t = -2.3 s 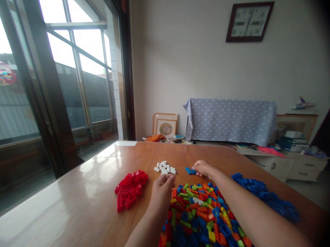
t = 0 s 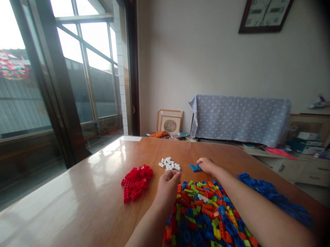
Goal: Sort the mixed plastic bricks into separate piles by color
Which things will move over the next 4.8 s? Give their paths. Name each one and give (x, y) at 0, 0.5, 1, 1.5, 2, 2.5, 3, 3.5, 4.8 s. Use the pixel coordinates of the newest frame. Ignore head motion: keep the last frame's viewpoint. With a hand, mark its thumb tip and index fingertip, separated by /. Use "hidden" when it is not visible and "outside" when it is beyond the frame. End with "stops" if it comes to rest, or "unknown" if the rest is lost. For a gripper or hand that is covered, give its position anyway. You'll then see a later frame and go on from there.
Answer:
left hand: (182, 173)/(181, 178) (183, 173)/(181, 178) (185, 173)/(182, 179) (184, 174)/(182, 179) (183, 174)/(182, 179) (184, 174)/(183, 180) (183, 175)/(182, 180) (183, 174)/(182, 180) (191, 198)/(196, 191)
right hand: (200, 167)/(197, 165) (191, 170)/(192, 164) (192, 173)/(193, 169) (198, 176)/(196, 169) (194, 175)/(193, 168) (199, 176)/(195, 167) (204, 180)/(199, 175) (204, 173)/(199, 167) (229, 210)/(219, 204)

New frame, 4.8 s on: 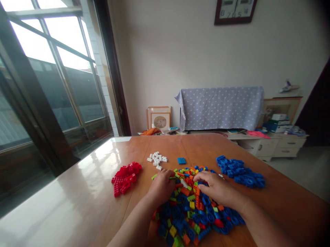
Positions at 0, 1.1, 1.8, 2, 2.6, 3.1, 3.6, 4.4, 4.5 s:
left hand: (172, 183)/(176, 177) (188, 184)/(188, 189) (184, 183)/(184, 185) (184, 189)/(187, 189) (181, 188)/(186, 187) (177, 182)/(180, 176) (183, 185)/(186, 178) (179, 180)/(179, 178) (173, 176)/(174, 174)
right hand: (201, 187)/(194, 184) (201, 175)/(198, 177) (199, 187)/(198, 190) (197, 189)/(197, 189) (199, 185)/(197, 184) (205, 178)/(201, 179) (210, 176)/(209, 178) (196, 175)/(193, 174) (195, 176)/(193, 176)

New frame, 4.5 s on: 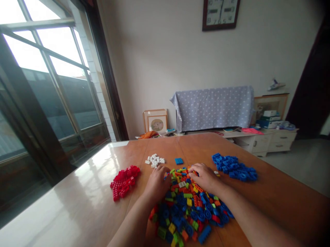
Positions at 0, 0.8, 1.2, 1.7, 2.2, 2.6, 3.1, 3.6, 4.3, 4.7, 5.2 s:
left hand: (170, 175)/(171, 173) (165, 174)/(166, 172) (165, 174)/(166, 173) (165, 174)/(166, 173) (165, 174)/(165, 172) (164, 174)/(165, 173) (164, 174)/(165, 172) (164, 174)/(165, 173) (164, 174)/(166, 173) (159, 174)/(163, 172) (153, 173)/(157, 170)
right hand: (191, 174)/(190, 175) (188, 174)/(188, 174) (190, 165)/(190, 166) (185, 161)/(187, 162) (179, 160)/(183, 163) (174, 160)/(180, 161) (173, 161)/(180, 159) (178, 169)/(175, 160) (184, 163)/(183, 158) (199, 169)/(196, 169) (203, 174)/(204, 175)

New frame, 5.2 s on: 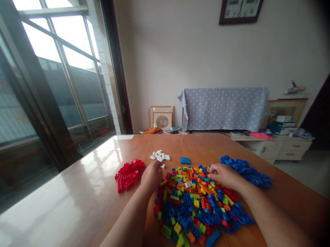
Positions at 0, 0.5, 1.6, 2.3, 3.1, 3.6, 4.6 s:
left hand: (159, 168)/(163, 166) (165, 177)/(167, 177) (168, 187)/(171, 186) (188, 174)/(185, 176) (193, 177)/(189, 179) (190, 177)/(187, 180) (191, 175)/(188, 181)
right hand: (210, 175)/(212, 175) (207, 181)/(208, 182) (200, 177)/(198, 175) (189, 176)/(188, 174) (188, 175)/(186, 172) (190, 171)/(190, 172) (192, 169)/(189, 168)

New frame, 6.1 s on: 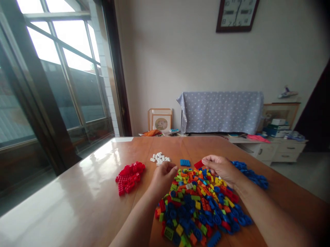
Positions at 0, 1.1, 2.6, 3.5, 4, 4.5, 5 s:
left hand: (180, 168)/(177, 171) (163, 158)/(162, 160) (166, 159)/(165, 162) (162, 158)/(161, 160) (156, 157)/(155, 158) (155, 158)/(154, 158) (157, 158)/(157, 159)
right hand: (203, 161)/(203, 164) (193, 160)/(196, 162) (199, 175)/(200, 178) (182, 173)/(182, 177) (169, 173)/(171, 178) (164, 176)/(165, 181) (162, 183)/(160, 182)

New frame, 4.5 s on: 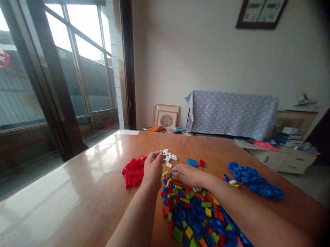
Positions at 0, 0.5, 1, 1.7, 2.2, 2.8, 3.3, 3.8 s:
left hand: (166, 154)/(164, 154) (169, 155)/(167, 155) (179, 159)/(177, 161) (189, 164)/(184, 168) (189, 166)/(185, 169) (191, 168)/(187, 171) (190, 169)/(187, 171) (210, 183)/(208, 183)
right hand: (173, 174)/(173, 179) (172, 181)/(169, 179) (235, 164)/(227, 162) (222, 173)/(215, 171) (228, 169)/(221, 167) (231, 173)/(231, 178) (227, 185)/(231, 191) (221, 177)/(219, 185)

